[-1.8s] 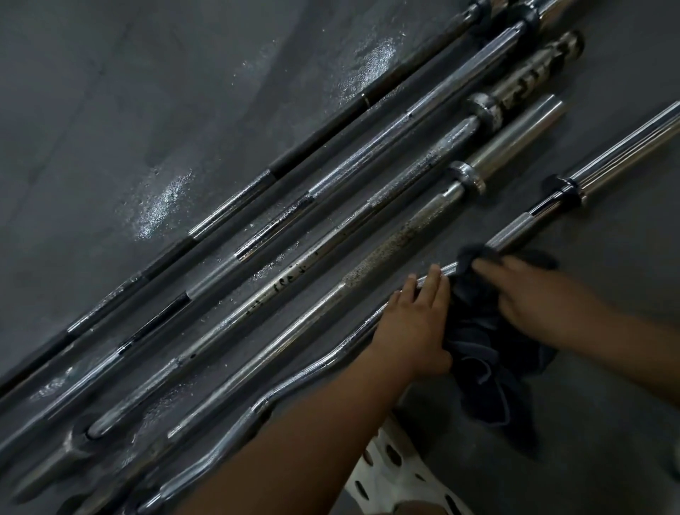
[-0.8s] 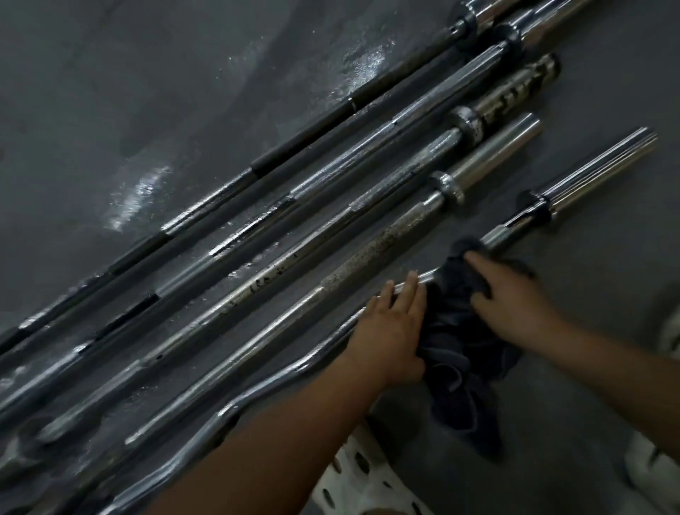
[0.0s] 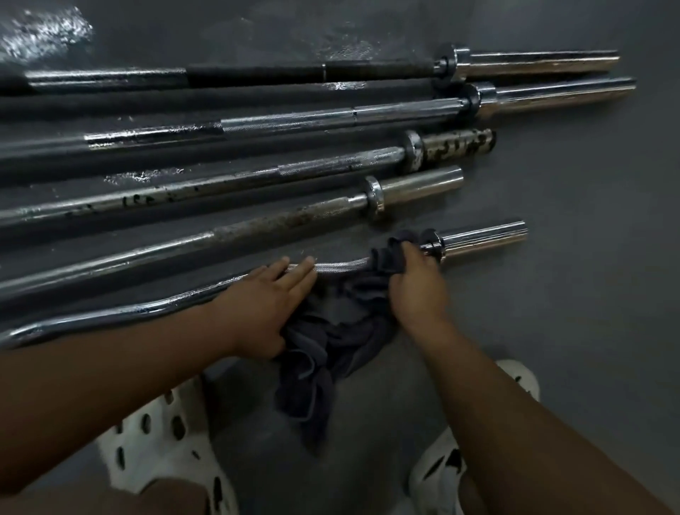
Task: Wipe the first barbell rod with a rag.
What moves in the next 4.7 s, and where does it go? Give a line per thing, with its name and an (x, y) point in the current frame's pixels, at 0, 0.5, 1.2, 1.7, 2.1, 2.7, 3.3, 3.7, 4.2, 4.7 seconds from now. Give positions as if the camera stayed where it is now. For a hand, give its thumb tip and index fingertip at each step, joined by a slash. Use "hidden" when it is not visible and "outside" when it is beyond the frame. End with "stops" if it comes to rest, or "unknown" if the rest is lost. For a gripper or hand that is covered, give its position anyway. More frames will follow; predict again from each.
dark blue-gray rag: (335, 334) (328, 340) (337, 337) (339, 338) (334, 342) (331, 338) (310, 338) (330, 324) (327, 329) (303, 342)
left hand: (289, 338)/(318, 265) (290, 338)/(319, 264) (287, 336)/(318, 264) (288, 337)/(319, 264) (288, 339)/(319, 264) (284, 341)/(315, 266) (289, 338)/(315, 266) (291, 336)/(322, 258) (296, 319)/(303, 280) (278, 330)/(287, 284)
right hand: (402, 276)/(399, 242) (383, 288)/(371, 250) (418, 275)/(403, 232) (407, 275)/(412, 238) (379, 301)/(392, 252) (392, 278)/(389, 252) (324, 309)/(319, 259) (366, 295)/(365, 246) (363, 296)/(367, 252) (305, 301)/(309, 263)

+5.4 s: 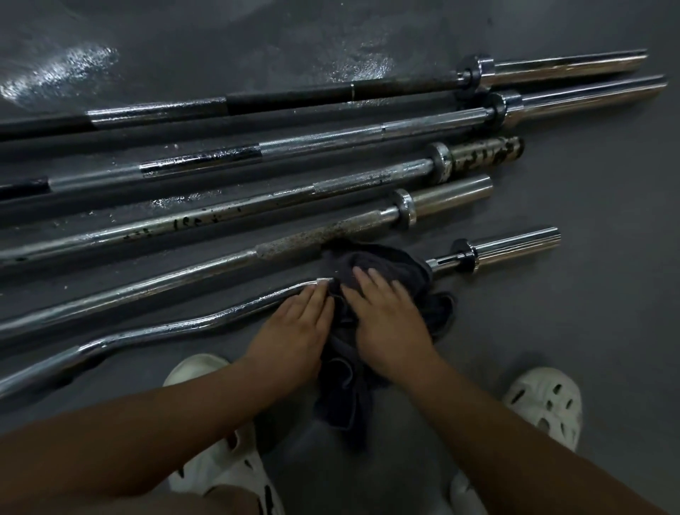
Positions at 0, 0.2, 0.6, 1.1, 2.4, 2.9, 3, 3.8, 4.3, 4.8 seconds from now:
dark blue-gray rag: (346, 345) (358, 339) (339, 343) (359, 338) (362, 339) (370, 347) (351, 345) (340, 348) (370, 345) (333, 343)
left hand: (314, 348)/(319, 306) (305, 344)/(311, 303) (295, 372)/(306, 310) (293, 365)/(308, 301) (298, 364)/(316, 294) (291, 379)/(311, 302) (301, 367)/(320, 293) (303, 365)/(319, 302) (311, 352)/(329, 282) (290, 382)/(302, 315)
right hand: (363, 326)/(349, 287) (388, 314)/(396, 265) (347, 323)/(348, 275) (391, 302)/(387, 269) (390, 280)/(396, 272) (428, 270)/(430, 257) (380, 285)/(384, 263) (340, 315)/(340, 276) (419, 264)/(424, 258) (330, 303)/(329, 275)

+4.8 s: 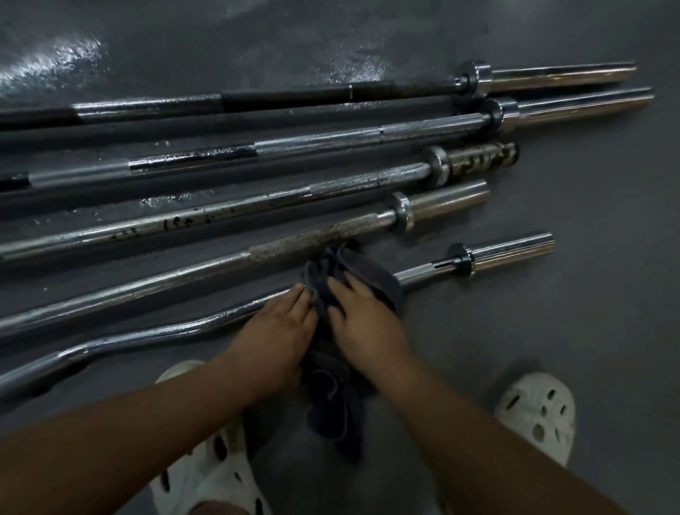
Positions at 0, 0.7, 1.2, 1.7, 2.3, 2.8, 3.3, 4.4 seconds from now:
dark blue-gray rag: (328, 348) (361, 344) (324, 361) (323, 361) (321, 348) (304, 365) (295, 375) (284, 400)
left hand: (284, 389)/(296, 319) (306, 362)/(325, 289) (292, 380)/(306, 305) (306, 364)/(319, 298) (276, 372)/(292, 303) (272, 374)/(283, 304) (265, 377)/(282, 306) (96, 410)/(164, 336)
right hand: (326, 307)/(324, 279) (410, 275)/(426, 264) (341, 311)/(329, 291) (331, 310)/(325, 278) (343, 319)/(343, 270) (328, 318)/(320, 273) (303, 346)/(296, 309) (312, 327)/(302, 314)

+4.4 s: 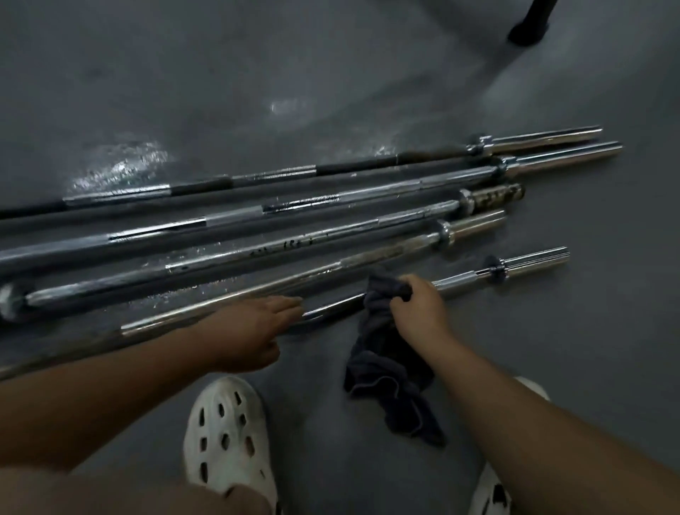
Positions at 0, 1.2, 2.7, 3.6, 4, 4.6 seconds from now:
dark blue-gray rag: (382, 356) (362, 358) (353, 357) (341, 372) stops
left hand: (275, 341)/(300, 308) (298, 373)/(316, 322) (299, 358)/(311, 301) (302, 364)/(305, 352) stops
right hand: (398, 300)/(391, 291) (363, 323)/(360, 290) (353, 313)/(338, 296) (326, 330)/(319, 310) (329, 329)/(328, 308) (317, 329)/(317, 311)

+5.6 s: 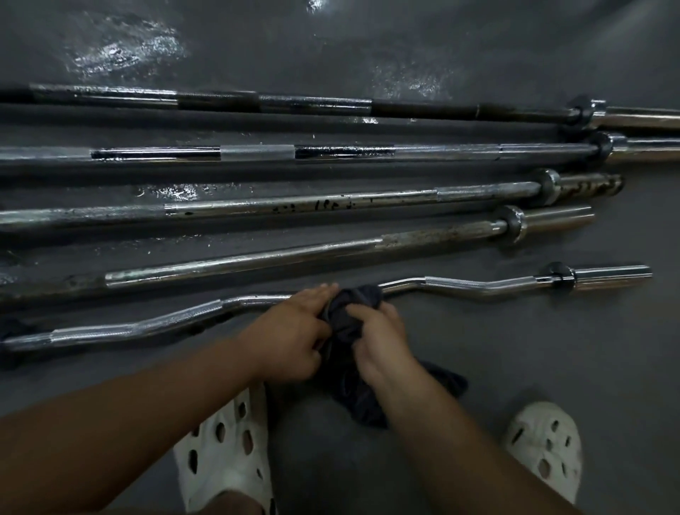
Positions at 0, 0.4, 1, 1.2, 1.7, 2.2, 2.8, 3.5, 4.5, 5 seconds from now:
dark blue-gray rag: (348, 359) (359, 358) (356, 362) (364, 355) (348, 354) (358, 351) (359, 344) (352, 347) (328, 342) (348, 345)
left hand: (313, 355)/(317, 347) (314, 354)/(310, 351) (315, 353)/(315, 347) (311, 355)/(312, 351) (292, 353)/(303, 318) (293, 367)/(310, 307) (293, 371)/(312, 300) (299, 363)/(320, 292) (291, 360)/(305, 298) (276, 361)/(290, 304)
right hand: (345, 312)/(354, 300) (362, 310)/(356, 284) (356, 320)/(346, 289) (373, 304)/(373, 277) (362, 327)/(350, 283) (377, 293)/(389, 287) (389, 285)/(404, 274) (371, 291)/(379, 269) (332, 343)/(339, 285) (365, 312)/(371, 278)

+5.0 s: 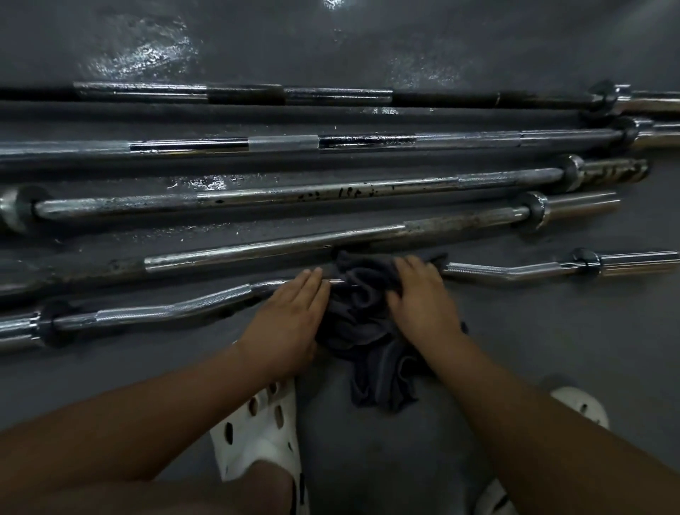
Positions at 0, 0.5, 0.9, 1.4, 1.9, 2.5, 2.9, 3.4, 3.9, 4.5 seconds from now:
dark blue-gray rag: (372, 329) (371, 358) (374, 453) (365, 342) (306, 322) (353, 348) (316, 319) (335, 332) (342, 336) (280, 325)
left hand: (304, 342)/(316, 289) (269, 353)/(296, 282) (138, 491)/(203, 335) (178, 338)/(192, 308) (209, 314)/(201, 308) (210, 342)/(233, 292) (211, 361)/(238, 294) (230, 357)/(257, 290) (226, 365)/(256, 293) (215, 354)/(233, 300)
right hand: (388, 297)/(393, 264) (399, 327)/(388, 307) (445, 430)/(422, 400) (398, 297)/(429, 265) (323, 309)/(312, 281) (277, 315)/(271, 275) (323, 293)/(342, 289) (363, 286)/(383, 283) (274, 318)/(273, 277) (290, 318)/(295, 275)

